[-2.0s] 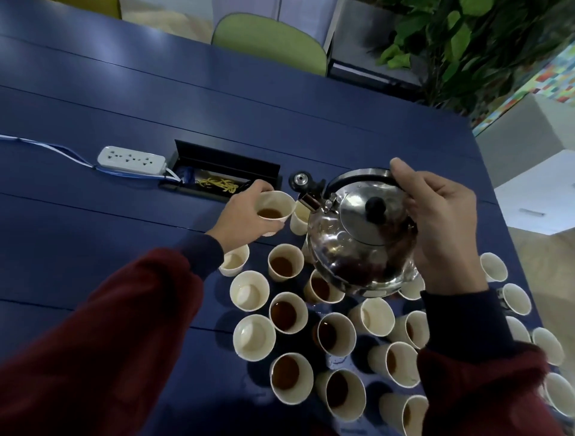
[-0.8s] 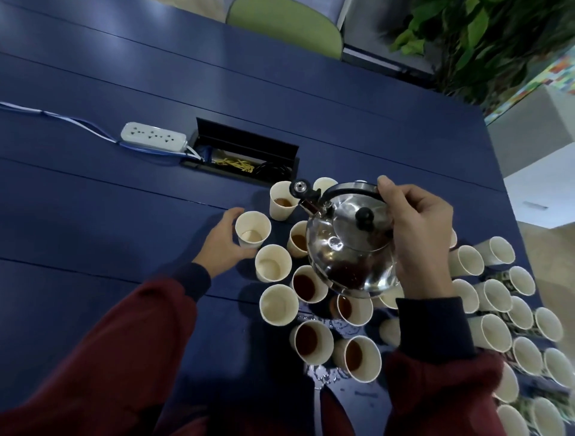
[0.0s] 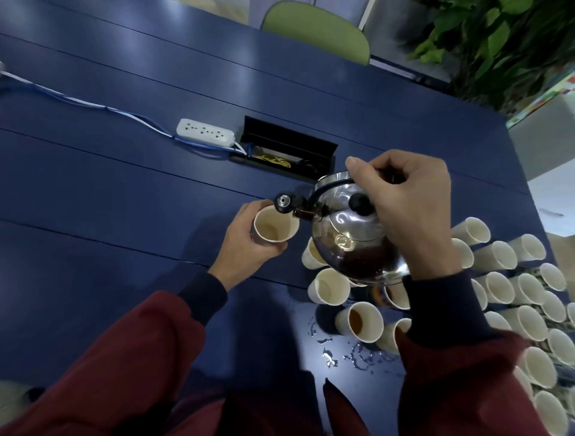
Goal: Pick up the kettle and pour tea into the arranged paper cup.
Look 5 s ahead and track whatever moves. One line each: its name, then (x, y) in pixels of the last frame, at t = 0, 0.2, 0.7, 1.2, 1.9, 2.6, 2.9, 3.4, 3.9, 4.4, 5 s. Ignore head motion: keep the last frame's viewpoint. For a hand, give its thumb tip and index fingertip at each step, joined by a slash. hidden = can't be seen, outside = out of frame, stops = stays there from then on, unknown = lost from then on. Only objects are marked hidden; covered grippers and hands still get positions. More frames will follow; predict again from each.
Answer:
steel kettle with black handle: (359, 231) (343, 238) (334, 236) (335, 233) (344, 236) (345, 238) (352, 241) (434, 263) (438, 263) (427, 280) (454, 299)
white paper cup: (275, 226) (262, 231) (269, 229) (270, 230) (273, 232) (276, 234) (281, 230) (316, 209) (305, 216) stops
white paper cup: (314, 254) (314, 254) (314, 254) (314, 254) (314, 254) (314, 254) (314, 254) (314, 254) (314, 254) (314, 254) (324, 242)
left hand: (286, 243)/(276, 206) (274, 249)/(265, 211) (279, 247)/(270, 212) (281, 246)/(271, 213) (285, 251)/(275, 216) (286, 251)/(278, 223) (289, 248)/(284, 221) (326, 222)/(317, 203) (313, 230)/(282, 214) (313, 273)/(320, 227) (334, 262)/(331, 231)
right hand: (353, 156)/(361, 183) (333, 164)/(341, 192) (317, 168)/(324, 194) (320, 165)/(324, 185) (329, 167)/(334, 187) (337, 167)/(343, 195) (385, 171)/(378, 202) (483, 197)/(470, 223) (479, 196)/(471, 224) (466, 210)/(458, 239) (493, 230)/(487, 258)

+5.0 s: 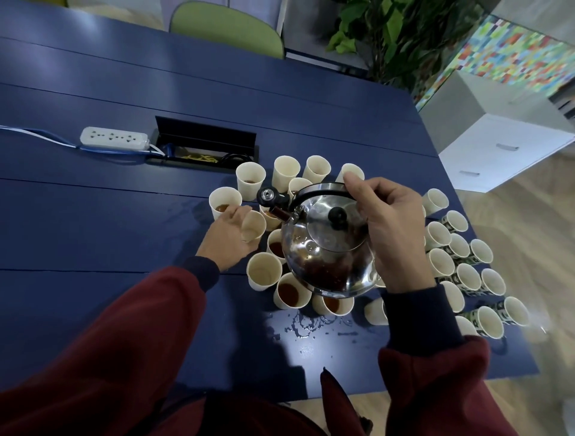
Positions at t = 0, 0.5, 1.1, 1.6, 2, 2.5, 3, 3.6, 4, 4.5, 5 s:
steel kettle with black handle: (331, 241) (315, 236) (314, 229) (309, 227) (308, 223) (308, 215) (300, 234) (331, 240) (338, 249) (337, 254) (313, 249)
white paper cup: (252, 227) (244, 228) (237, 240) (233, 241) (233, 238) (231, 235) (225, 241) stops
white paper cup: (263, 271) (263, 271) (263, 271) (263, 271) (263, 271) (263, 271) (263, 271) (263, 271) (264, 269) (259, 262) (240, 257)
left hand: (258, 241)/(251, 212) (257, 242)/(241, 210) (248, 257)/(231, 220) (245, 257)/(227, 220) (242, 254)/(227, 219) (241, 248)/(226, 217) (234, 251)/(219, 227) (265, 274)/(253, 225) (264, 284)/(266, 244) (270, 278)/(258, 251) (256, 271)/(239, 235)
right hand: (348, 174)/(348, 199) (311, 163)/(323, 195) (264, 176)/(278, 193) (258, 172)/(272, 191) (258, 167)/(274, 187) (258, 162)/(274, 181) (301, 160)/(315, 193) (335, 169)/(341, 198) (339, 181)/(345, 209) (332, 189)/(341, 215) (283, 191)/(298, 209)

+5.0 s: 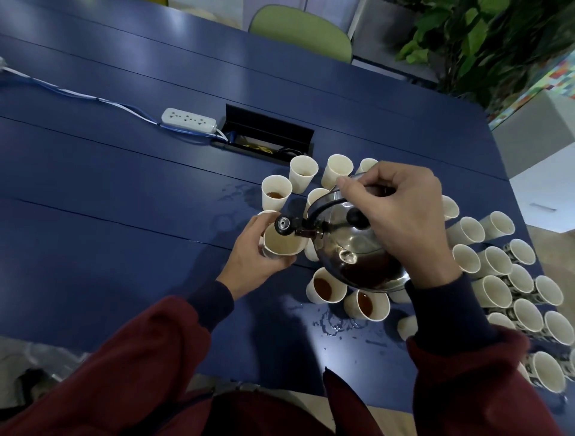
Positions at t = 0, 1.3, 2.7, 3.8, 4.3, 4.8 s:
steel kettle with black handle: (362, 236) (364, 242) (359, 258) (339, 254) (334, 279) (395, 269)
white paper cup: (283, 240) (271, 259) (269, 274) (261, 271) stops
left hand: (297, 256)/(287, 218) (281, 276)/(272, 241) (278, 288)/(273, 259) (251, 295)/(243, 261) (245, 261)/(243, 239) (385, 185)/(383, 191)
right hand: (342, 174)/(354, 195) (307, 196)/(325, 216) (302, 219)/(316, 234) (278, 221)/(296, 237) (335, 213)/(343, 237) (440, 201)/(430, 235)

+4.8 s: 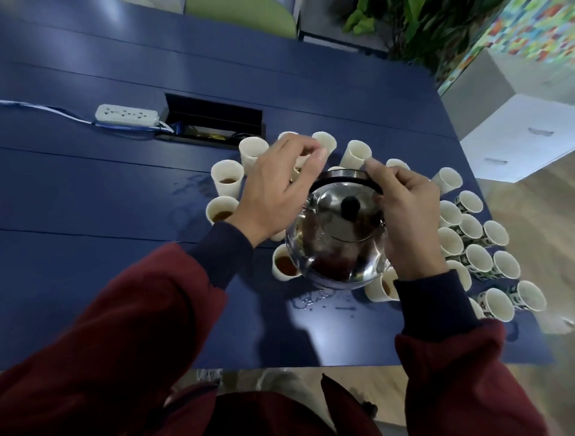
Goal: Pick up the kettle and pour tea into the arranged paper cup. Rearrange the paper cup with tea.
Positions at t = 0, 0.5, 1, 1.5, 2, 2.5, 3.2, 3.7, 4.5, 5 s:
steel kettle with black handle: (338, 230) (394, 214) (408, 211) (443, 204) (538, 204) outside (567, 274) (546, 269) (541, 276) (553, 263)
left hand: (315, 149)/(317, 156) (385, 132)/(385, 148) (433, 161)/(423, 165) (479, 155)/(465, 159) outside outside outside (564, 266)/(553, 254) (567, 276)/(547, 259) (565, 213)/(543, 210)
right hand: (368, 157)/(366, 193) (454, 148)/(447, 168) (481, 154)/(473, 173) (524, 148)/(508, 179) outside outside outside outside outside (573, 211)/(564, 206)

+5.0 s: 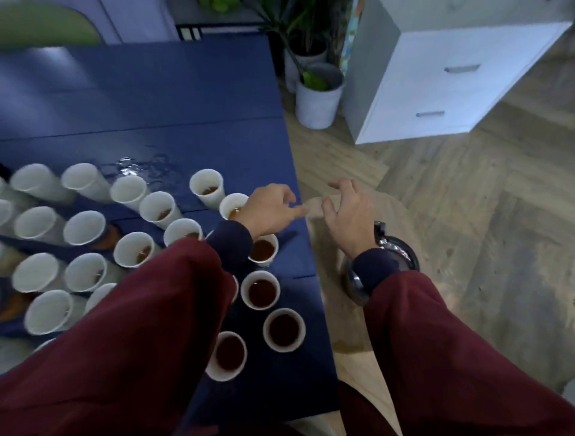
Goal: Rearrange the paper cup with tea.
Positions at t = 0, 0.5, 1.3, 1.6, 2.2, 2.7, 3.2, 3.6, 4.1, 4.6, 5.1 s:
white paper cup: (208, 188) (208, 188) (208, 153) (227, 119) (258, 131) stops
green-patterned paper cup: (234, 208) (234, 208) (234, 208) (234, 208) (246, 206) (239, 194) (236, 149) (265, 152) (264, 165) stops
left hand: (307, 207)/(294, 204) (202, 201)/(190, 172) (212, 156)/(205, 135) (235, 115)/(221, 93) (251, 209)/(245, 198) (246, 196)/(238, 186) (244, 153)/(231, 139) (252, 150)/(233, 143) (254, 196)/(242, 192) (274, 234)/(261, 212) (268, 253)/(260, 226)
right hand: (326, 200)/(330, 191) (219, 188)/(220, 190) (206, 189)/(222, 154) (211, 146)/(234, 127) (250, 141)/(261, 129) (253, 153)/(269, 130) (226, 185)/(231, 152) (252, 167)/(264, 148) (253, 179)/(266, 163) (278, 200)/(293, 186) (280, 265)/(282, 231)

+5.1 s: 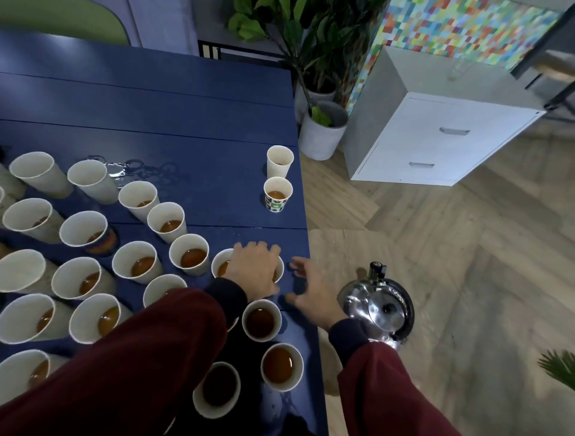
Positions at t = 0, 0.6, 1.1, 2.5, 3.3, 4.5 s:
green-patterned paper cup: (273, 269) (289, 227) (280, 229) stops
green-patterned paper cup: (224, 264) (232, 265) (240, 266) (301, 273) (279, 272) (279, 272)
green-patterned paper cup: (261, 320) (261, 320) (261, 320) (261, 320) (253, 269) (232, 175)
left hand: (277, 284)/(272, 254) (263, 269)/(256, 232) (232, 278)/(245, 258) (252, 341)/(284, 299) (266, 285)/(257, 249) (161, 236)/(175, 212)
right hand: (286, 297)/(291, 262) (272, 241)/(290, 221) (267, 243)/(285, 220) (285, 287)/(302, 265) (277, 294)/(293, 256) (218, 186)/(235, 165)

